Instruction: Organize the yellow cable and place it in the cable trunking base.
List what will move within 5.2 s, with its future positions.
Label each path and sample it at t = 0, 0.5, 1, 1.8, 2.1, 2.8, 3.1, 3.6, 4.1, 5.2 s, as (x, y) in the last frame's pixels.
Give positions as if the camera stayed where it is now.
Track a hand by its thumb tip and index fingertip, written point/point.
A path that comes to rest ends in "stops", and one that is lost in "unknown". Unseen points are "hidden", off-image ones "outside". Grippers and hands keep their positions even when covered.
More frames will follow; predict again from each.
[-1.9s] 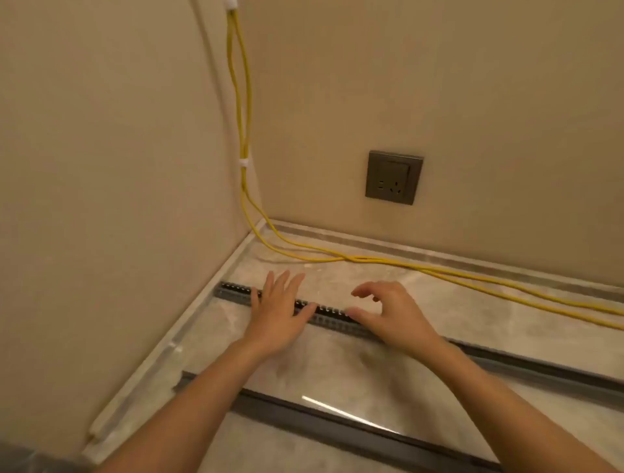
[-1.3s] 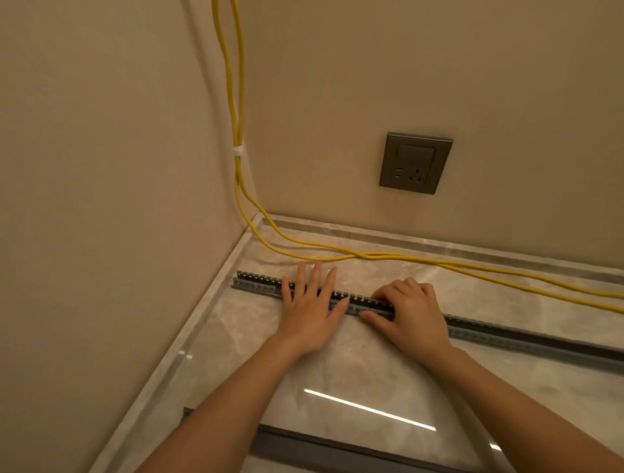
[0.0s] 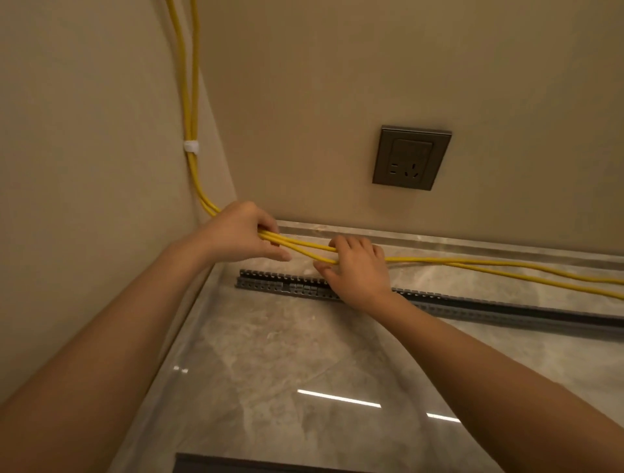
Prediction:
yellow cable: (317, 252) (344, 256) (337, 247) (305, 269) (306, 276) (305, 282) (307, 286) (305, 287) (324, 273) (323, 277)
left hand: (292, 254)/(277, 249) (266, 232)/(254, 242) (248, 252)/(244, 249) (219, 279)/(217, 269) (234, 270)/(230, 275) (231, 278)/(226, 282) (214, 284)/(224, 288) (220, 305)/(218, 296) (271, 297)/(288, 264) (290, 279)/(280, 245)
right hand: (316, 257)/(329, 241) (372, 276)/(394, 279) (365, 256)/(356, 241) (332, 279)/(315, 263) (333, 282)/(319, 270) (333, 283)/(319, 271) (337, 298)/(321, 282) (338, 310)/(321, 289) (362, 289)/(346, 273) (354, 299)/(336, 272)

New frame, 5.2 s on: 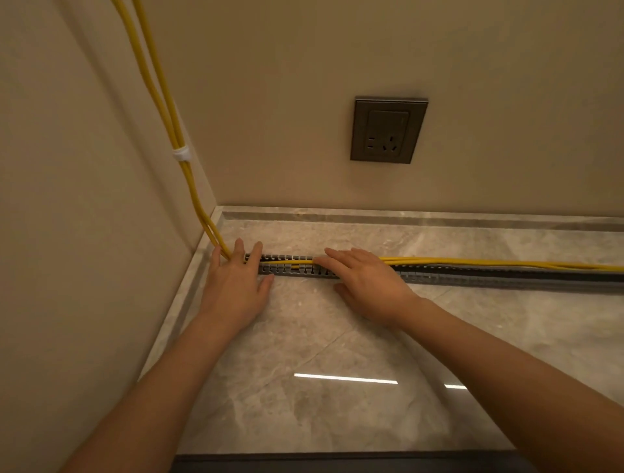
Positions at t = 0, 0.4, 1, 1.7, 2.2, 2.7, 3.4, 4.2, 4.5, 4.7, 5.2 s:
yellow cable: (307, 261) (350, 261) (359, 261) (363, 265) (378, 269) (421, 266) (431, 269) (431, 272) (416, 272) (483, 270) (499, 268)
left hand: (273, 267)/(259, 232) (309, 279)/(309, 258) (330, 275)/(329, 280) (355, 278)/(348, 272) (358, 276)/(351, 267) (408, 267)/(399, 242) (408, 261)/(407, 241) (419, 263)/(421, 238) (472, 270)/(473, 238) (484, 266)/(462, 244) (477, 265)/(461, 248)
right hand: (340, 281)/(320, 255) (379, 263)/(375, 252) (396, 276)/(380, 256) (383, 279)/(375, 262) (390, 285)/(382, 257) (452, 265)/(453, 259) (455, 270)/(456, 267) (436, 292)/(440, 276) (486, 296)/(463, 273) (517, 284)/(498, 269) (548, 264)/(549, 267)

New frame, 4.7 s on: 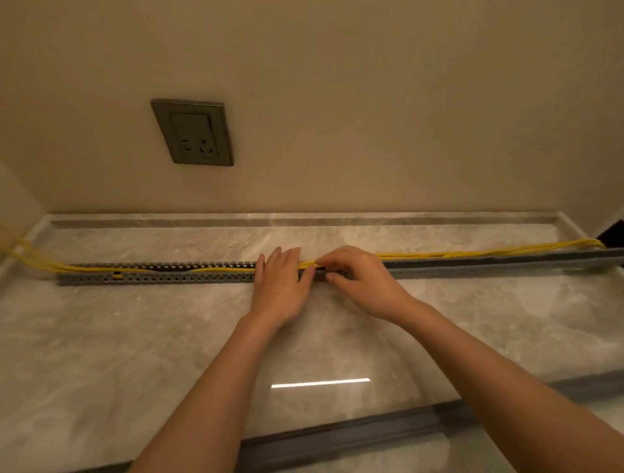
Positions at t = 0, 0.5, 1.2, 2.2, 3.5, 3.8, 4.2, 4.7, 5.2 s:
yellow cable: (307, 264) (329, 262) (336, 266) (350, 266) (430, 259) (430, 261) (428, 264) (392, 265) (507, 258)
left hand: (309, 261)/(298, 242) (306, 260)/(301, 246) (306, 259)/(297, 243) (334, 260)/(314, 242) (418, 263)/(388, 243) (414, 267)/(392, 240) (415, 266)/(393, 238) (451, 257)/(434, 233) (492, 248)/(475, 239)
right hand: (329, 275)/(315, 262) (366, 255)/(372, 258) (374, 266)/(379, 264) (366, 282)/(362, 251) (477, 252)/(487, 251) (482, 250)/(491, 253) (483, 264)/(482, 259) (473, 277)/(465, 258) (546, 251)/(534, 248)

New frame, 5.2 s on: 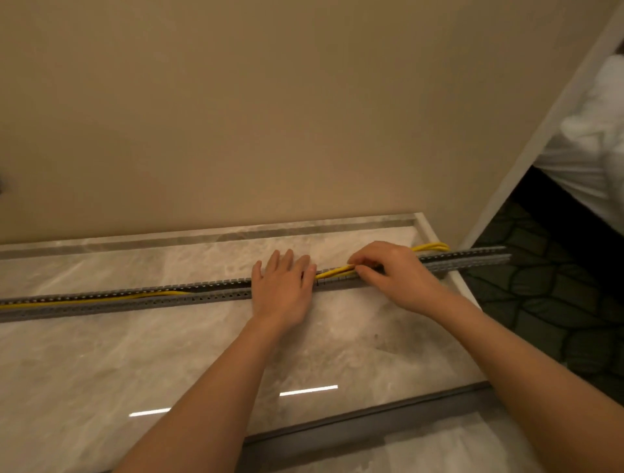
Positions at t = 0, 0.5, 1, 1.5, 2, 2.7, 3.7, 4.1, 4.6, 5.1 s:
yellow cable: (327, 273) (334, 273) (338, 277) (341, 276) (396, 263) (396, 264) (403, 264) (406, 265) (405, 264) (401, 266)
left hand: (311, 263)/(310, 252) (314, 264)/(312, 252) (314, 265)/(311, 252) (313, 260)/(307, 252) (382, 258)/(372, 251) (387, 260)/(374, 246) stops
right hand: (356, 265)/(349, 261) (394, 249)/(409, 255) (401, 262)/(418, 257) (402, 244)/(407, 255) (522, 188)/(469, 239) (481, 230)/(467, 269) (503, 233)/(478, 246) (486, 240)/(483, 240) (480, 257)/(470, 244) (445, 269)/(448, 266)

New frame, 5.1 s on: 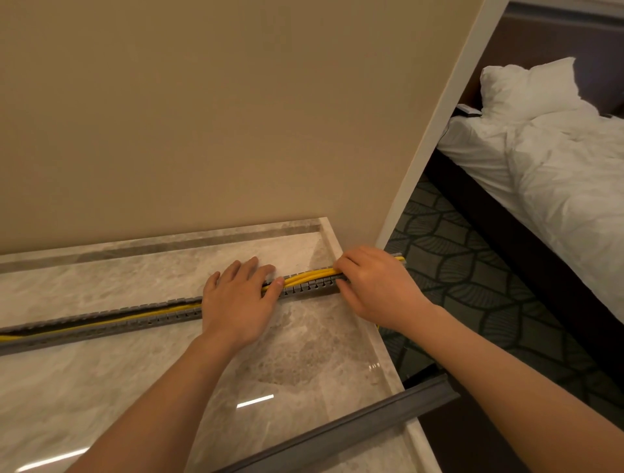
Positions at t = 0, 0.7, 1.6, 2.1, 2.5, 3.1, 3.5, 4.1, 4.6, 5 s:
yellow cable: (295, 279) (293, 280) (293, 282) (296, 282) (292, 284) outside outside outside outside outside
left hand: (279, 275)/(275, 261) (279, 275)/(275, 262) (283, 277)/(274, 261) (283, 277)/(274, 262) (280, 275)/(272, 256) (61, 343)/(68, 293) outside outside outside outside
right hand: (339, 280)/(342, 277) (314, 300)/(313, 273) (335, 292)/(331, 273) (369, 272)/(372, 269) (339, 274)/(347, 271) (41, 356)/(34, 309) outside outside outside outside

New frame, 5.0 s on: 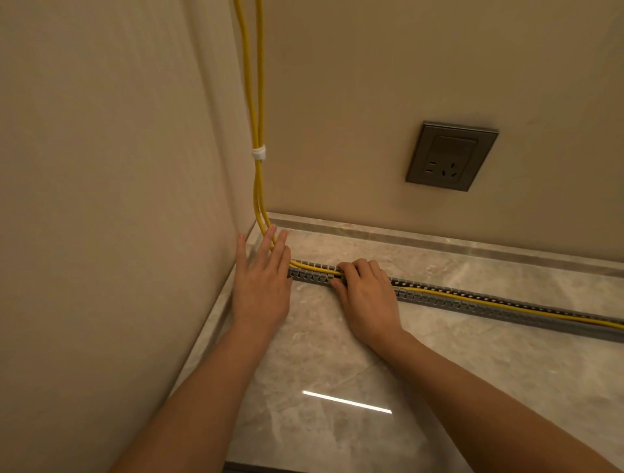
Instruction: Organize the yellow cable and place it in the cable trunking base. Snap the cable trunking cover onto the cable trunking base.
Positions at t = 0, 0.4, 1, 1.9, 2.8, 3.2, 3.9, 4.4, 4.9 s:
yellow cable: (327, 271) (325, 273) (325, 273) (275, 238) stops
gray cable trunking cover: (258, 469) (258, 469) (258, 469) outside outside (619, 307) (561, 302) (508, 280) (498, 287)
left hand: (294, 271)/(287, 236) (298, 277)/(282, 249) (311, 290)/(305, 254) outside (398, 273)/(343, 317) (406, 237)/(369, 276) (385, 229)/(364, 260) (274, 264)/(255, 245) (281, 259)/(286, 243)
right hand: (334, 277)/(343, 275) (334, 278)/(342, 275) (334, 282)/(334, 267) outside/(423, 460) (450, 331)/(454, 321) (442, 292)/(468, 291) (365, 277)/(377, 253) (367, 258)/(380, 245) (361, 291)/(378, 257)

